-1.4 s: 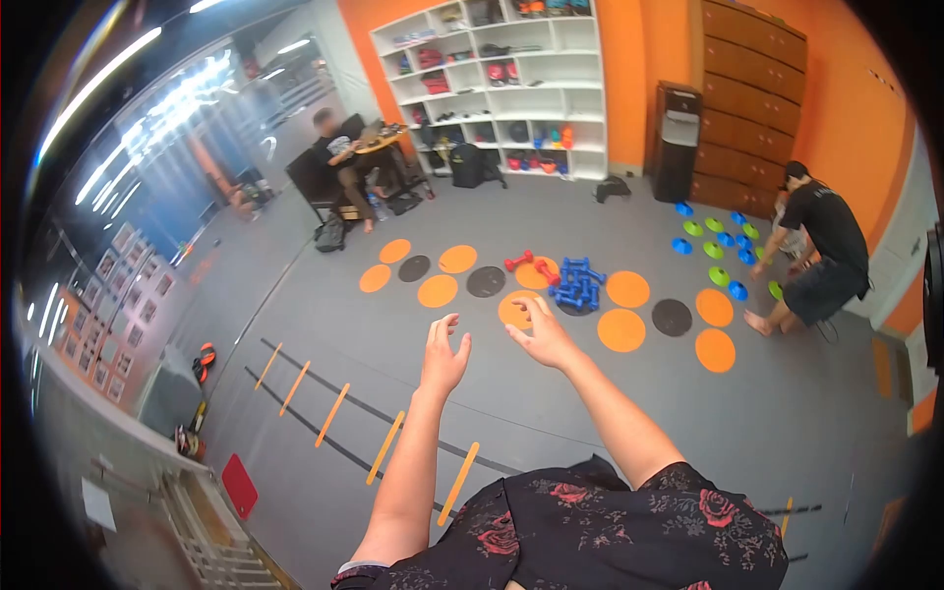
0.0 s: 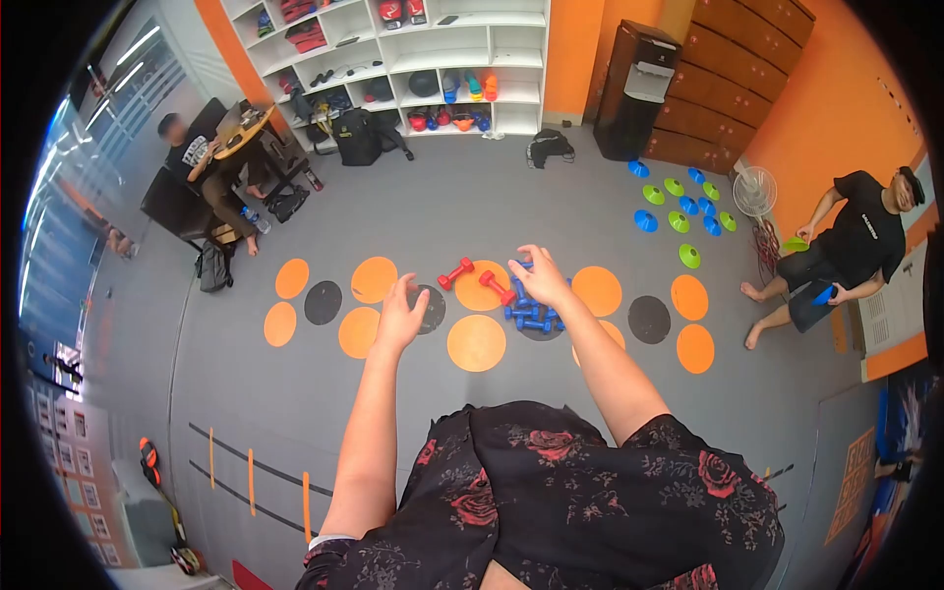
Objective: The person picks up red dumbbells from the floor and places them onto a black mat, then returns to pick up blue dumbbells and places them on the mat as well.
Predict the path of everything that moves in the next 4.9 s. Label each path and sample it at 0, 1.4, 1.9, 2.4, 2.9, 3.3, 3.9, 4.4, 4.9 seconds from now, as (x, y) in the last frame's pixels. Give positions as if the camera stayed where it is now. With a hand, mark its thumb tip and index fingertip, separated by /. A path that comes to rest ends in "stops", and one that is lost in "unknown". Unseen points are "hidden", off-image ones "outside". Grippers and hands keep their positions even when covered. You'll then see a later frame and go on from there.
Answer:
red dumbbell: (456, 273) (456, 273) (456, 275) (456, 277) (457, 276) (457, 276) (459, 236) (484, 147) (467, 193)
red dumbbell: (497, 288) (497, 288) (498, 292) (497, 292) (497, 293) (496, 293) (491, 259) (500, 179) (446, 256)
left hand: (425, 294)/(413, 277) (457, 248)/(453, 250) (466, 276)/(461, 276) (467, 276)/(460, 281) (467, 276)/(461, 278) (467, 276)/(461, 277) (469, 239)/(468, 239) (496, 156)/(496, 153) (468, 209)/(472, 202)
right hand: (511, 263)/(521, 250) (491, 256)/(504, 252) (490, 292)/(495, 291) (490, 291)/(493, 293) (489, 291)/(493, 294) (489, 290)/(493, 293) (489, 251)/(492, 252) (498, 167)/(512, 174) (448, 231)/(472, 243)

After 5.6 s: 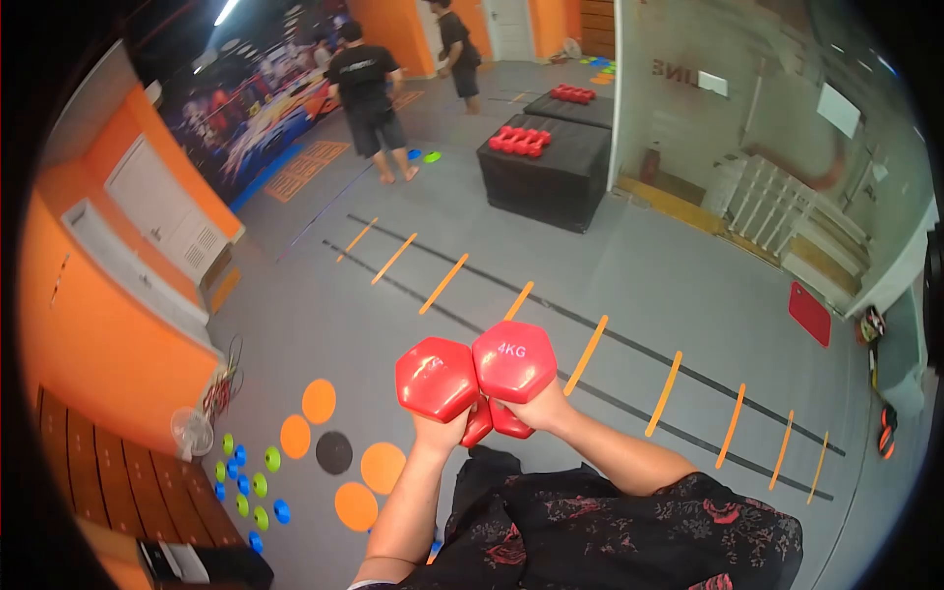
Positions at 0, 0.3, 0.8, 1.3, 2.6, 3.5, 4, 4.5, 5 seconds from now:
red dumbbell: (448, 395) (473, 273) (527, 167) (517, 120) (552, 148) stops
red dumbbell: (513, 378) (524, 265) (559, 163) (543, 124) (565, 151) stops
left hand: (473, 388)/(466, 378) (489, 272)/(487, 267) (537, 168)/(539, 161) (523, 118)/(523, 116) (560, 145)/(560, 145) stops
right hand: (482, 389)/(487, 365) (499, 270)/(504, 257) (546, 160)/(546, 159) (530, 124)/(532, 123) (562, 147)/(562, 147) (563, 148)/(563, 150) stops

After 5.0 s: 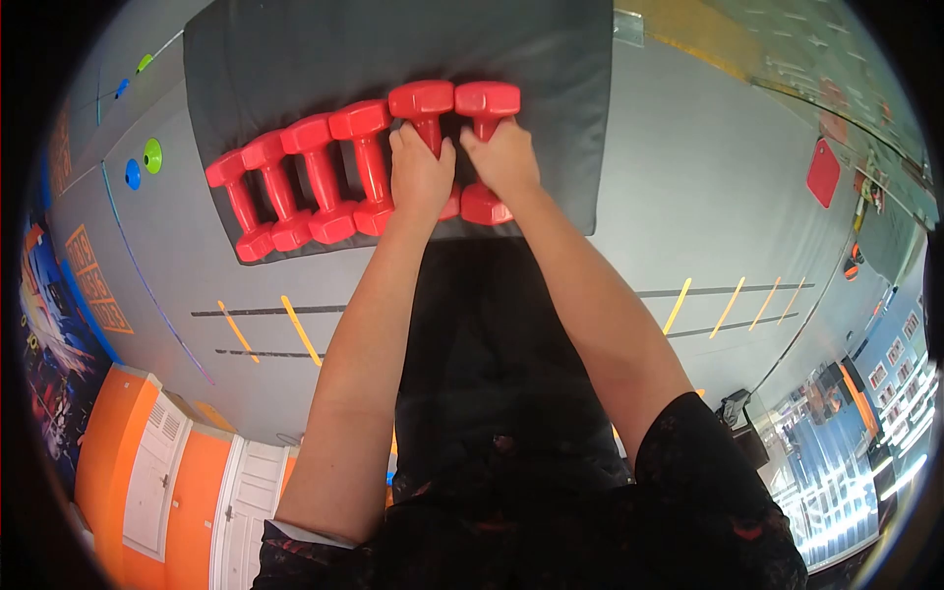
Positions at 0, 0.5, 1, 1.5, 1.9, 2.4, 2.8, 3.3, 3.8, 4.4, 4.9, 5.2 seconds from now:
left hand: (447, 141)/(415, 123) (440, 192)/(429, 153) (330, 326)/(308, 280) (495, 579)/outside (685, 553)/(707, 548) (666, 549)/(673, 550) (652, 551)/(657, 553) (613, 551)/(618, 554) (537, 568)/(541, 570) (534, 562)/(539, 565) (565, 556)/(567, 557) (560, 548)/(562, 549)
right hand: (471, 131)/(494, 133) (473, 194)/(498, 139) (513, 367)/(580, 316) (583, 582)/(659, 574) (664, 585)/(687, 575) (640, 559)/(645, 559) (617, 557)/(615, 555) (579, 567)/(576, 565) (498, 580)/(496, 578) (504, 569)/(501, 568) (543, 562)/(535, 563) (540, 553)/(534, 554)

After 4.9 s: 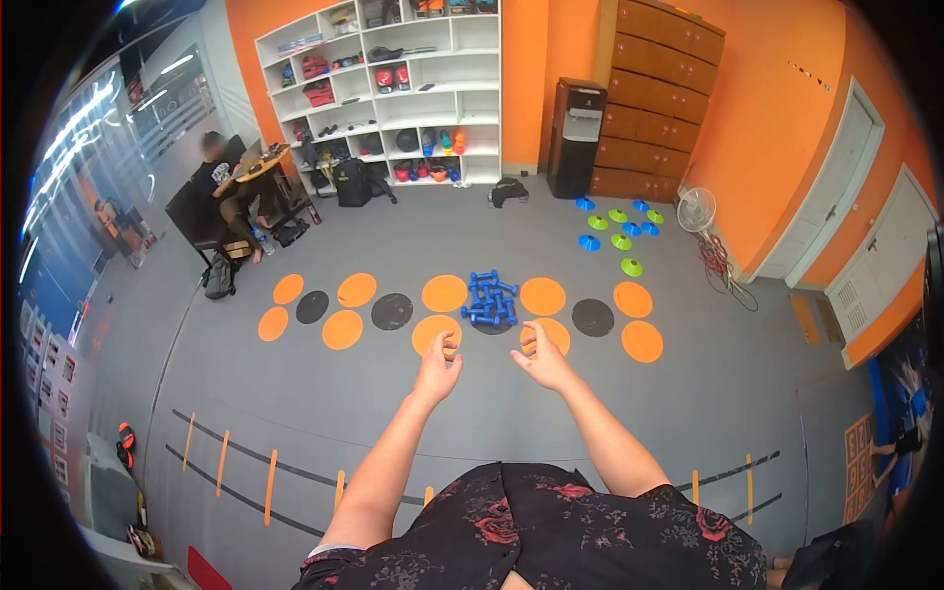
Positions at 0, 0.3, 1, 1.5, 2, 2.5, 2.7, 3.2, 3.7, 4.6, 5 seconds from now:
blue dumbbell: (485, 320) (485, 320) (485, 320) (485, 320) (485, 320) (477, 323) (477, 322) (479, 318) (465, 222) (605, 151) (722, 242)
blue dumbbell: (476, 311) (476, 311) (476, 311) (476, 311) (476, 311) (471, 311) (475, 320) (480, 313) (483, 218) (577, 172) (680, 261)
left hand: (459, 357)/(451, 333) (464, 327)/(458, 307) (482, 235)/(475, 228) (470, 249)/(466, 245) (463, 271)/(460, 270) (484, 318)/(480, 326) (483, 315)/(480, 323) (478, 313)/(479, 318) (465, 217)/(460, 224) (602, 154)/(597, 153) (708, 242)/(710, 238)
right hand: (511, 354)/(526, 324) (506, 317)/(516, 292) (510, 224)/(513, 212) (495, 224)/(496, 221) (476, 259)/(474, 255) (471, 307)/(468, 305) (470, 316)/(469, 313) (469, 305)/(472, 304) (477, 207)/(475, 209) (595, 163)/(588, 163) (701, 247)/(704, 251)

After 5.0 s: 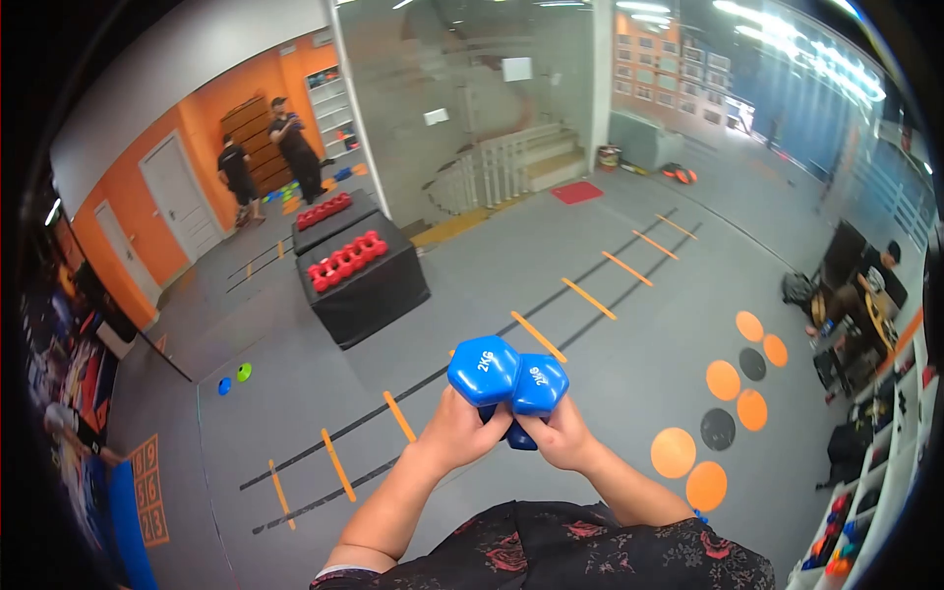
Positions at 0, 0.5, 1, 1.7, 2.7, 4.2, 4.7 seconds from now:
blue dumbbell: (488, 383) (401, 266) (354, 235) (308, 215) (295, 232) (311, 264) (311, 263)
blue dumbbell: (533, 397) (436, 281) (375, 239) (335, 215) (308, 229) (319, 258) (320, 258)
left hand: (508, 401)/(510, 385) (418, 278)/(416, 268) (367, 239)/(362, 235) (313, 214)/(314, 214) (297, 227)/(297, 229) (314, 261)/(309, 265) (314, 259)/(309, 252)
right hand: (514, 411)/(510, 383) (432, 297)/(420, 274) (372, 242)/(366, 233) (327, 215)/(328, 216) (301, 226)/(302, 228) (316, 258)/(323, 255) (318, 248)/(325, 241)

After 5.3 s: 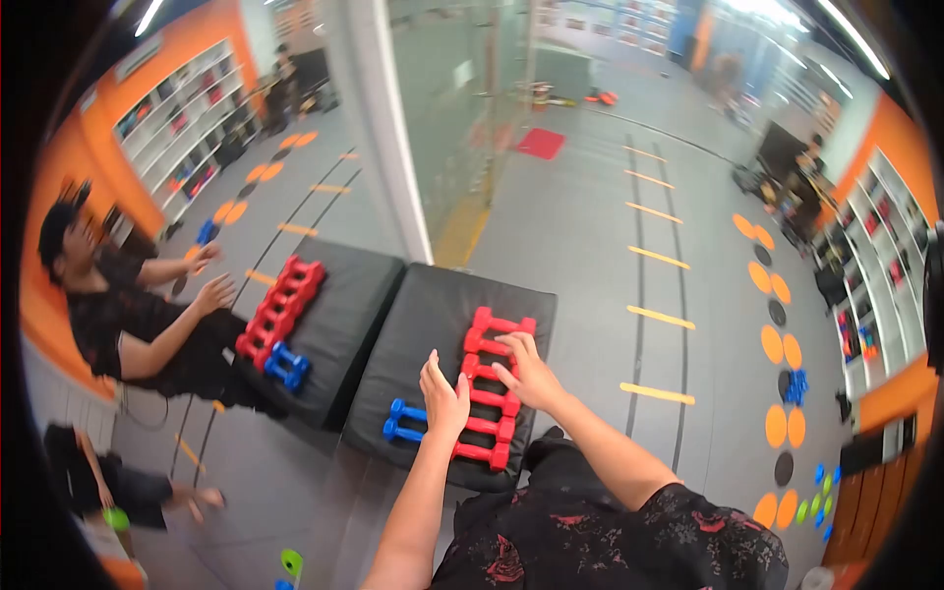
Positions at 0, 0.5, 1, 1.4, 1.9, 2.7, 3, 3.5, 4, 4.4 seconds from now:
left hand: (462, 376)/(433, 350) (630, 363)/(621, 324) (799, 385)/(807, 363) (823, 409)/(831, 397) (843, 369)/(850, 360) (859, 356)/(859, 353) (877, 362)/(877, 360) (874, 354)/(873, 353) (873, 341)/(872, 342) (862, 349)/(861, 350)
right hand: (495, 369)/(501, 338) (686, 361)/(701, 330) (824, 411)/(834, 398) (840, 441)/(846, 435) (853, 398)/(858, 396) (869, 377)/(868, 382) (884, 381)/(882, 386) (881, 369)/(878, 373) (880, 354)/(877, 359) (868, 365)/(864, 367)

